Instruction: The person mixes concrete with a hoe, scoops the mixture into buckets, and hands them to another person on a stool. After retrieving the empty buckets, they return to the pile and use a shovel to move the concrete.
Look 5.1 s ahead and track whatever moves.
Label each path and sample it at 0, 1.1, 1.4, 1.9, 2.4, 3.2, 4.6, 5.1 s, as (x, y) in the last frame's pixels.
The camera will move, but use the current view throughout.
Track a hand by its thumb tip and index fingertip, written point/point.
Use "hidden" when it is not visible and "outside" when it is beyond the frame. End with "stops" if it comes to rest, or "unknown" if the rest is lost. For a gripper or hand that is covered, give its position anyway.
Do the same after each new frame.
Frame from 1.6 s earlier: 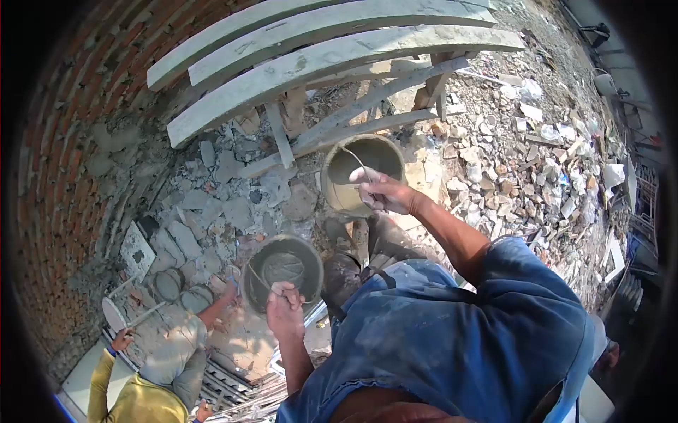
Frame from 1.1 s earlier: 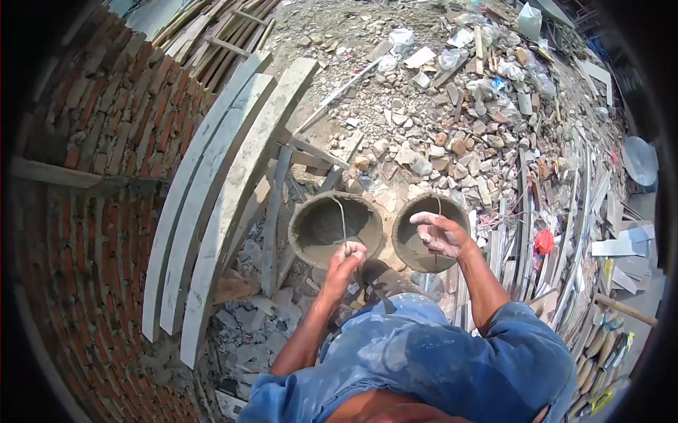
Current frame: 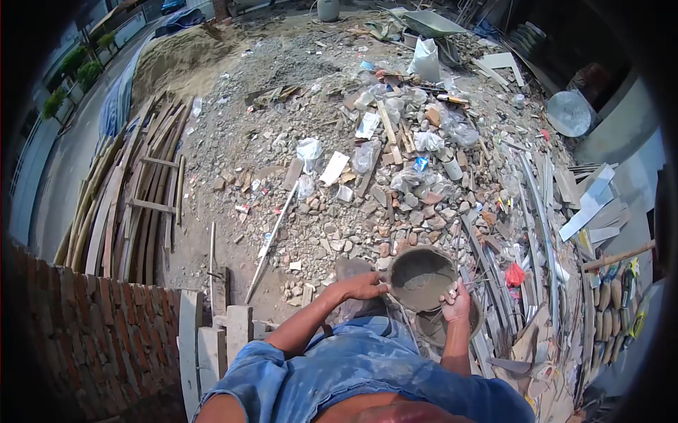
wide mortar-stained bucket with wire handle: (422, 279) (341, 112) (312, 102) (281, 74) (262, 62) (252, 41) (264, 20) (278, 6)
mortar-stained bucket with wire handle: (445, 321) (367, 132) (329, 113) (284, 85) (262, 68) (249, 45) (261, 19) (274, 7)
left hand: (388, 287)/(385, 281) (248, 206)/(251, 214) (235, 182)/(237, 188) (189, 96)/(190, 101) (188, 88)/(188, 93) (191, 61)/(191, 65) (230, 24)/(229, 27) (239, 18)/(238, 21)
right hand: (462, 276)/(457, 285) (372, 105)/(368, 110) (338, 90)/(334, 94) (304, 67)/(298, 71) (280, 53)/(275, 56) (265, 34)/(261, 37) (273, 15)/(270, 17) (285, 3)/(282, 5)

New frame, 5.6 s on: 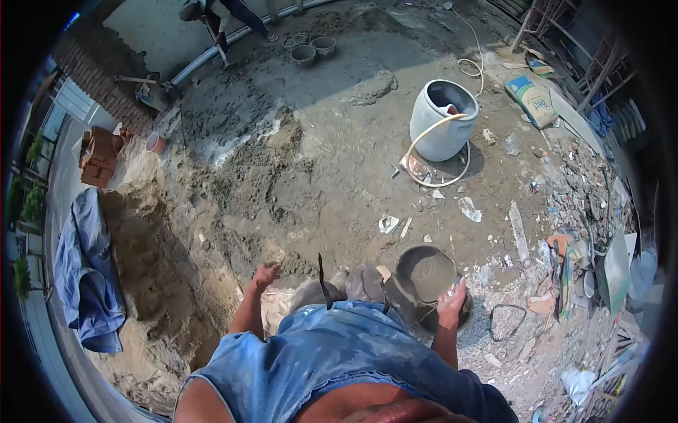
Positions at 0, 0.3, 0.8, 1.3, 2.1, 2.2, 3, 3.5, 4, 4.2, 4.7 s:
wide mortar-stained bucket with wire handle: (427, 274) (422, 235) (414, 147) (387, 78) (398, 54) (400, 56) (421, 87) (421, 81) stops
mortar-stained bucket with wire handle: (443, 312) (438, 269) (425, 167) (409, 63) (407, 45) (410, 48) (425, 87) (430, 87) (433, 89) (431, 95) (424, 61)
left hand: (279, 263)/(280, 263) (279, 207)/(279, 210) (288, 152)/(288, 157) (298, 118)/(297, 126) (320, 79)/(317, 90) (326, 76)/(323, 87) (346, 59)/(343, 67) (350, 52)/(347, 61) (346, 53)/(343, 62) (342, 53)/(340, 62) (303, 79)/(304, 89)
right hand: (465, 278)/(454, 280) (460, 230)/(449, 235) (445, 140)/(434, 147) (415, 58)/(412, 63) (415, 43)/(413, 45) (416, 46)/(415, 47) (434, 81)/(432, 83) (436, 87)/(434, 88) (439, 90)/(441, 93) (432, 100)/(432, 102) (396, 68)/(396, 71)

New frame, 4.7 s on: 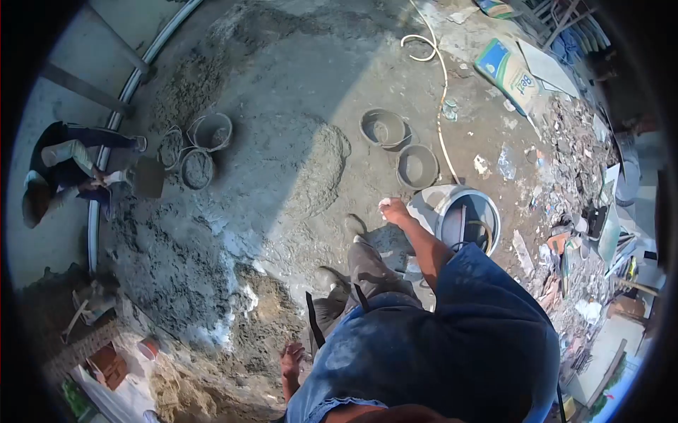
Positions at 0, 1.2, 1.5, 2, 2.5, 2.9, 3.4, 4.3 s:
shovel with orange D-grip: (77, 315) (77, 315) (77, 315) (77, 315) (77, 315) (81, 315) (70, 296) (71, 266)
left hand: (289, 340)/(295, 338) (212, 361)/(217, 358) (206, 342)/(213, 341) (106, 338)/(109, 338) (74, 334)/(77, 332) (70, 329)/(72, 331) (58, 302)/(59, 302) (49, 272)/(50, 268)
right hand: (379, 205)/(379, 206) (135, 211)/(137, 211) (135, 234)/(138, 234) (123, 257)/(126, 256) (77, 262)/(79, 262) (95, 269)/(97, 268) (91, 285)/(94, 284) (141, 332)/(144, 330)

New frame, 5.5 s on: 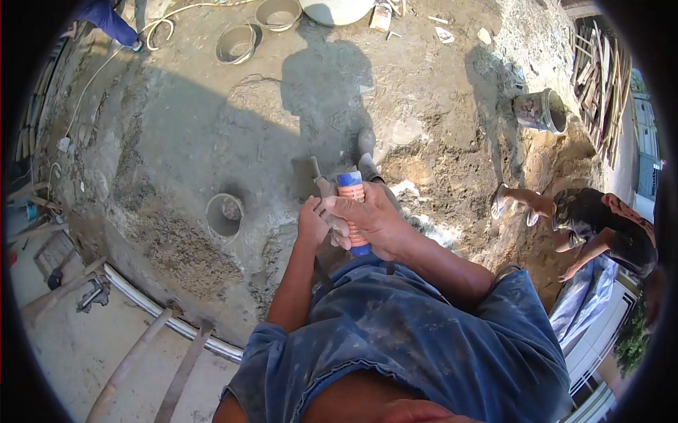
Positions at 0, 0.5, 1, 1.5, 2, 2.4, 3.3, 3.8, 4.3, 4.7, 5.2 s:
shovel with orange D-grip: (326, 194) (403, 123) (385, 138) (393, 134) (343, 138) (304, 121) (275, 103) (283, 100) (378, 120) (346, 106) (320, 123)
left hand: (311, 193)/(324, 190) (357, 124)/(365, 125) (354, 116)/(354, 120) (385, 122)/(383, 126) (325, 118)/(325, 122) (288, 97)/(287, 99) (266, 74)/(260, 77) (268, 69)/(267, 70) (368, 102)/(367, 107) (333, 91)/(332, 96) (306, 98)/(304, 102)
right hand: (332, 194)/(339, 206) (485, 80)/(486, 79) (492, 159)/(494, 158) (503, 182)/(506, 184) (433, 167)/(436, 165) (405, 148)/(411, 148) (367, 129)/(364, 132) (380, 119)/(381, 121) (483, 171)/(488, 171) (437, 123)/(440, 122) (417, 152)/(423, 151)

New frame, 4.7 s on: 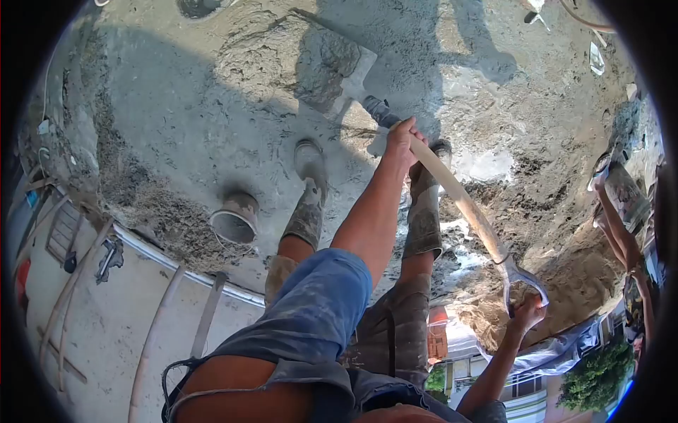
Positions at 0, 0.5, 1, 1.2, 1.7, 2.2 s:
shovel with orange D-grip: (432, 164) (378, 192) (299, 158) (301, 177) (465, 248) hidden
left hand: (418, 116)/(413, 125) (363, 144)/(359, 152) (268, 93)/(259, 97) (269, 107)/(256, 110) (422, 170)/(419, 190) unknown
right hand: (530, 293)/(533, 298) (486, 301)/(492, 302) (426, 286)/(420, 288) (429, 299)/(425, 300) (560, 354)/(562, 346) unknown

